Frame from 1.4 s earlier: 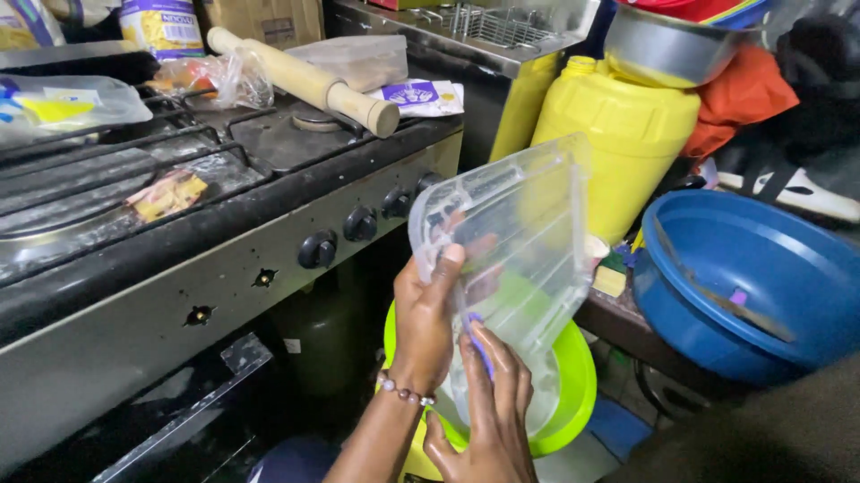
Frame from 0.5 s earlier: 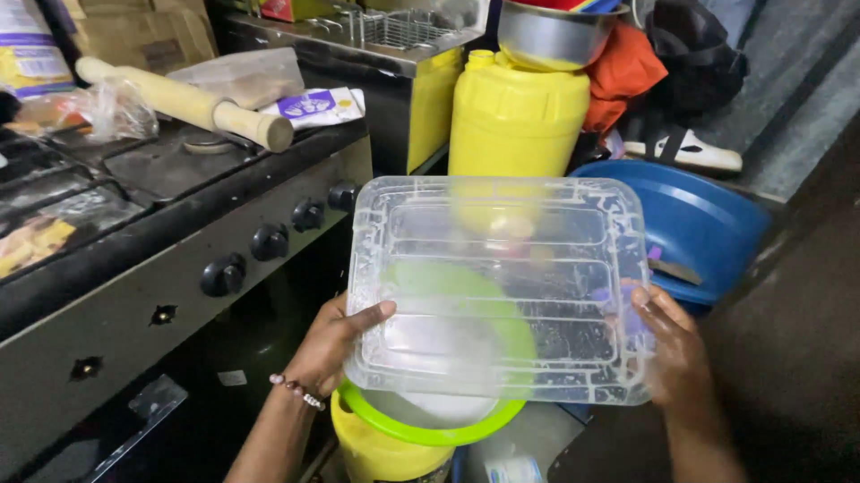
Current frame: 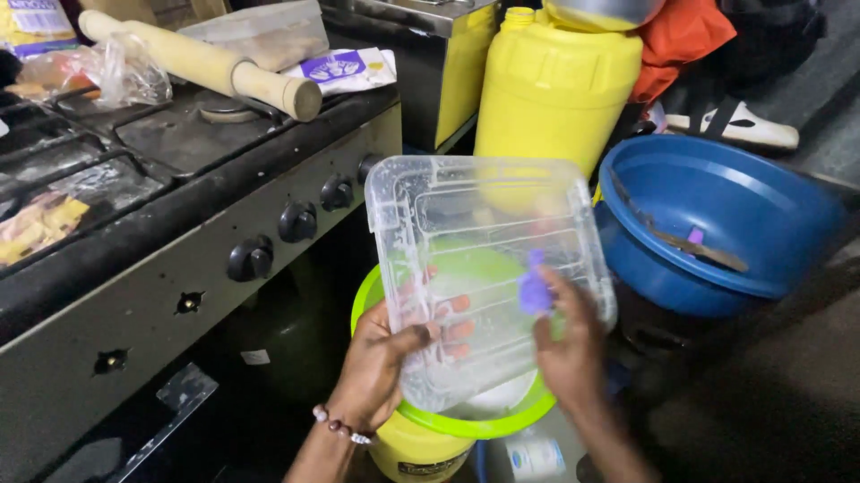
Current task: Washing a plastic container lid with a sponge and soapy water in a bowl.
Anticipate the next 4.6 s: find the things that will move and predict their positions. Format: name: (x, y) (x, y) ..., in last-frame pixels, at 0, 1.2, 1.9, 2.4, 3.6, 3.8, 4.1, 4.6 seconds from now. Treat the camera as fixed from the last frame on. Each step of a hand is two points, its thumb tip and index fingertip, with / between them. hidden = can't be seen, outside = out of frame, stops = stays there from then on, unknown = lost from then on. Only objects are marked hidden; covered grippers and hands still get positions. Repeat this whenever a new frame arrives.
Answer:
clear plastic container lid: (486, 275) (462, 248) (459, 230) (531, 280) (503, 259) (501, 267) (470, 266) (505, 270)
purple sponge cloth: (535, 288) (518, 286) (455, 343) (461, 245) (401, 215) (422, 185) (503, 152) (381, 204)
left hand: (440, 333)/(437, 275) (438, 350)/(429, 264) (427, 332)/(419, 253) (479, 383)/(478, 303) (426, 350)/(424, 248) (428, 360)/(432, 264) (414, 364)/(407, 240) (417, 351)/(406, 247)
right hand: (547, 314)/(543, 271) (530, 305)/(519, 275) (484, 379)/(444, 345) (465, 263)/(454, 220) (421, 210)/(390, 197) (405, 174)/(396, 163) (505, 151)/(491, 144) (401, 228)/(387, 183)

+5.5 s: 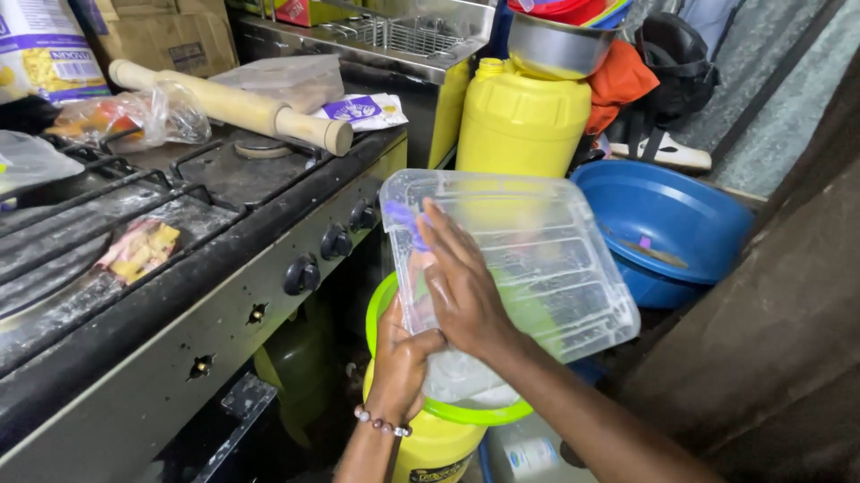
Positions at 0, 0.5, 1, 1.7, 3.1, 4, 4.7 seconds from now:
clear plastic container lid: (508, 279) (489, 268) (522, 333) (485, 342) (495, 340) (499, 343) (516, 347)
purple sponge cloth: (406, 223) (580, 225) (563, 193) (411, 298) (527, 232) (445, 288) (411, 259)
left hand: (448, 346)/(442, 273) (465, 345)/(427, 254) (449, 354)/(464, 286) (442, 340)/(426, 268) (463, 348)/(435, 256) (460, 334)/(436, 261) (472, 344)/(455, 258)
right hand: (431, 264)/(421, 215) (577, 235)/(569, 223) (554, 195)/(555, 182) (451, 315)/(419, 280) (546, 242)/(528, 226) (460, 318)/(453, 284) (422, 239)/(404, 233)

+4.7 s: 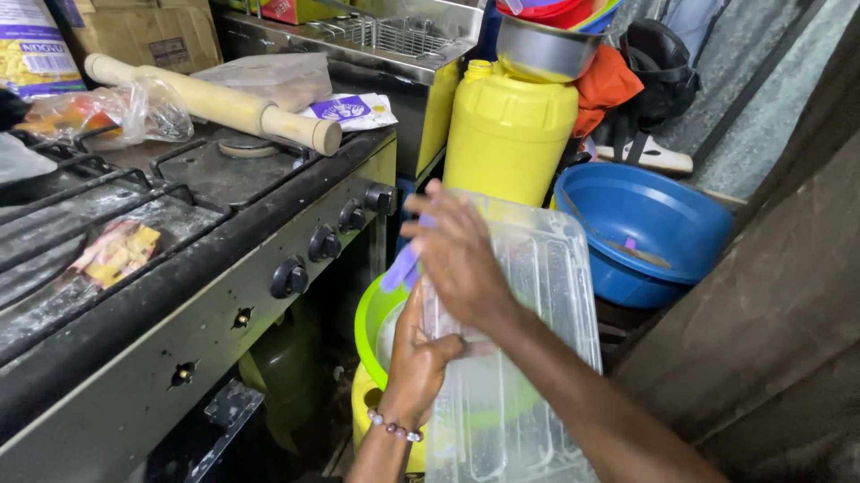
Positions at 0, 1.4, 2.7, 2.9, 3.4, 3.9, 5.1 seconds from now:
clear plastic container lid: (511, 349) (475, 278) (498, 300) (488, 294) (503, 333) (474, 297) (515, 304)
purple sponge cloth: (406, 262) (512, 410) (558, 194) (533, 160) (503, 199) (569, 288) (644, 305)
left hand: (467, 346)/(450, 261) (413, 288)/(412, 280) (438, 339)/(430, 302) (425, 333)/(421, 296) (441, 340)/(434, 306) (433, 328)/(410, 287) (377, 288)/(386, 285)
right hand: (417, 241)/(398, 235) (481, 417)/(490, 416) (553, 207)/(524, 200) (519, 164)/(527, 145) (509, 181)/(499, 177) (567, 289)/(559, 265) (641, 322)/(622, 316)

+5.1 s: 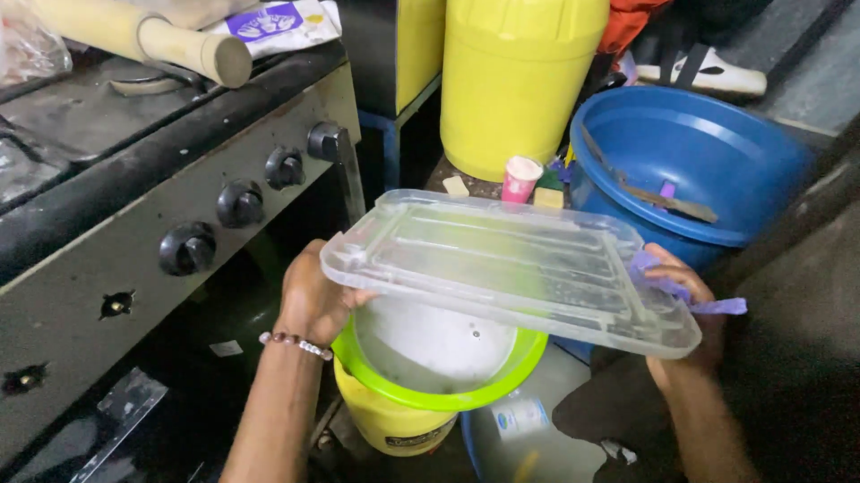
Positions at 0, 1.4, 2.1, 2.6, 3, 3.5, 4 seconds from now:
clear plastic container lid: (508, 268) (437, 303) (419, 297) (447, 312) (527, 311) (517, 270) (446, 226)
purple sponge cloth: (668, 284) (591, 281) (470, 175) (460, 184) stops
left hand: (344, 249)/(355, 244) (335, 309)/(324, 314) (338, 297)/(318, 293) (336, 286)/(325, 264) (397, 313)/(399, 308) (402, 292)/(396, 269) (391, 238)/(362, 216)
right hand: (669, 295)/(646, 285) (586, 281)/(596, 274) (490, 174)/(500, 176) (537, 265)/(554, 281) (614, 253)/(619, 234) (557, 194)/(548, 140) (478, 118)/(443, 103)

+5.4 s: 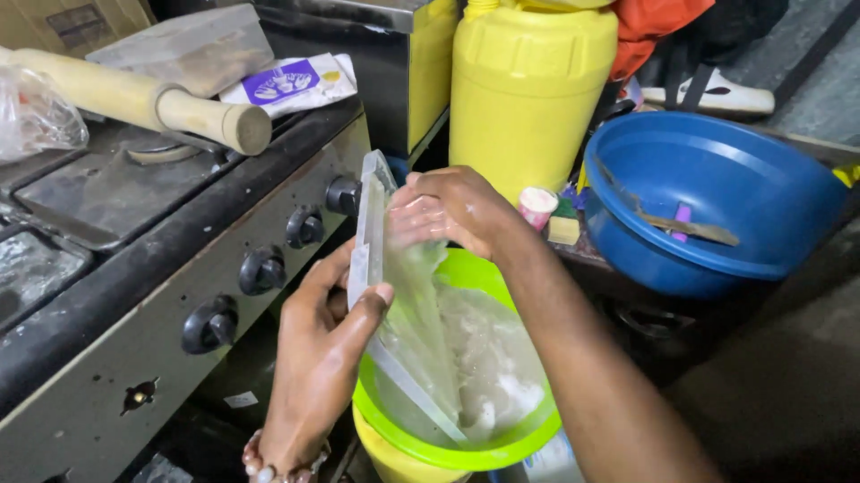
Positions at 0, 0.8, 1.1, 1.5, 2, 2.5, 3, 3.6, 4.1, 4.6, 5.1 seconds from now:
clear plastic container lid: (403, 302) (401, 316) (401, 317) (400, 318) (397, 300) (393, 293) (403, 312) (492, 311) (484, 280) (424, 319) (403, 330)
left hand: (384, 287)/(377, 238) (382, 264)/(361, 231) (381, 268)/(364, 231) (390, 281)/(369, 237) (373, 269)/(388, 233) (364, 274)/(378, 233) (397, 258)/(406, 245) (443, 303)/(438, 264) (408, 299)/(370, 259) (407, 277)/(387, 263) (374, 271)/(372, 283)
right hand: (406, 181)/(395, 205) (407, 244)/(411, 275) (394, 235)/(386, 262) (503, 336)/(503, 353) (426, 156)/(418, 166) (495, 325)/(492, 338) (429, 200)/(422, 231) (509, 234)/(510, 174) (534, 197)/(516, 178) (466, 212)/(483, 186) (488, 301)/(484, 311)

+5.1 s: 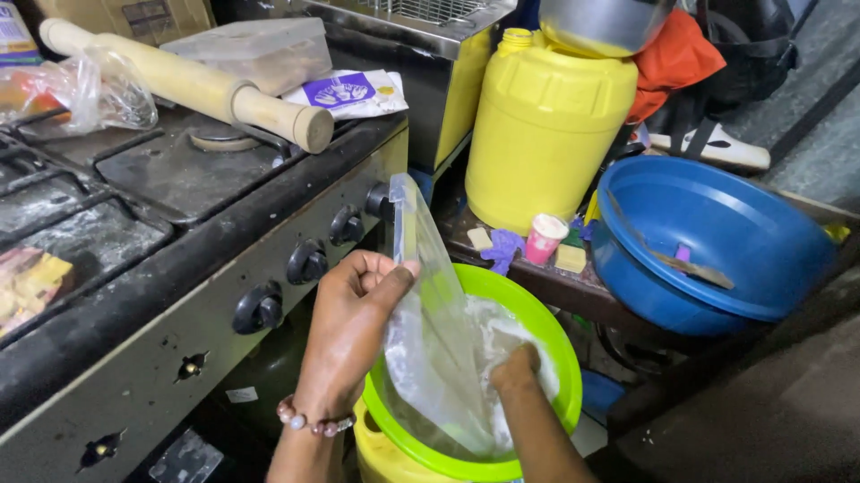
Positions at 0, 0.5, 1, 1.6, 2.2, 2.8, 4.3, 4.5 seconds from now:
clear plastic container lid: (430, 322) (424, 319) (427, 316) (452, 323) (437, 314) (445, 304) (568, 343) (572, 325)
left hand: (409, 263)/(404, 275) (417, 269)/(403, 255) (416, 275)/(402, 224) (446, 254)/(445, 221) (441, 307)/(424, 233) (455, 300)/(415, 221) (467, 429)/(452, 395) (435, 389)/(424, 383)
right hand: (490, 314)/(484, 324) (419, 208)/(413, 238) (491, 350)/(488, 351) (450, 232)/(448, 261) (489, 345)/(492, 366) (454, 176)/(436, 182) (662, 330)/(632, 319) (676, 321)/(654, 309)

